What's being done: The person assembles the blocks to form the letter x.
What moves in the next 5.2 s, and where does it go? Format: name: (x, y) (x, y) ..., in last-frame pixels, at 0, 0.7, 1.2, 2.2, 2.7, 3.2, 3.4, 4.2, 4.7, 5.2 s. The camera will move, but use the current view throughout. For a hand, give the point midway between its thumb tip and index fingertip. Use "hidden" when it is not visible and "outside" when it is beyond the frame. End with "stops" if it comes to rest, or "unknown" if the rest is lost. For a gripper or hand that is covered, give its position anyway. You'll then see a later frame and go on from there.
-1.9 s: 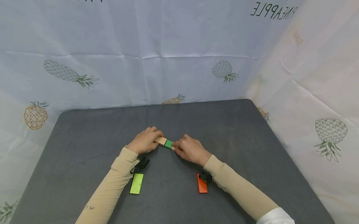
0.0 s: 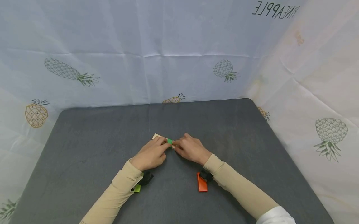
right hand: (173, 148) (173, 148) (172, 147) (181, 154) (184, 156) (186, 160) (188, 161) (190, 166) stops

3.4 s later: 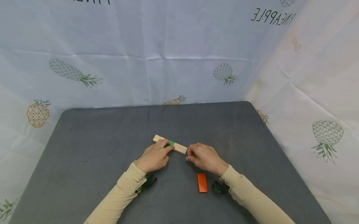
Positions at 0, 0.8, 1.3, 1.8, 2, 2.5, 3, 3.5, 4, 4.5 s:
right hand: (188, 161) (190, 166) (191, 166) (192, 167) (191, 167) (191, 170) (192, 171) (193, 171) (198, 174) (199, 178)

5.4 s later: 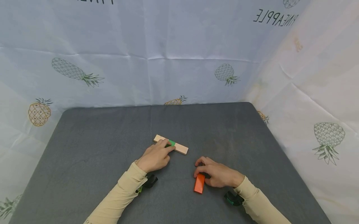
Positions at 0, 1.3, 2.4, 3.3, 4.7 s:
orange block: (200, 183) (196, 177) (196, 176) (196, 177) (197, 165)
right hand: (200, 181) (199, 176) (192, 181) (195, 183) (197, 168)

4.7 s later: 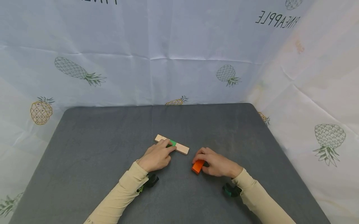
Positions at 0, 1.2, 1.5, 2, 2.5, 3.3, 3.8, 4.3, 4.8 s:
orange block: (199, 166) (195, 143) (193, 140) (191, 135) (189, 131) (184, 127) (181, 129) (180, 131) (179, 133)
right hand: (198, 168) (195, 145) (193, 142) (191, 137) (188, 133) (182, 130) (180, 131) (179, 133) (177, 135)

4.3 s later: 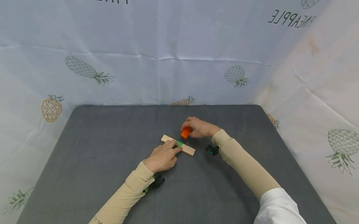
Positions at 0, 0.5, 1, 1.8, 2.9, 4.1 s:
orange block: (186, 132) (185, 133) (183, 135) (182, 136) stops
right hand: (185, 134) (184, 136) (182, 137) stops

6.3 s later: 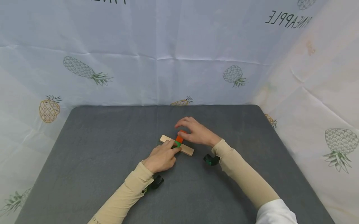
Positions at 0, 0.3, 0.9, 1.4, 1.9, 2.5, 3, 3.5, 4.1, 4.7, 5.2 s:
left hand: (178, 154) (178, 154) (177, 154) (177, 155) (177, 155) (177, 155) (177, 155) (177, 157) (169, 150) (154, 152) (146, 159)
right hand: (176, 132) (176, 135) (177, 143) stops

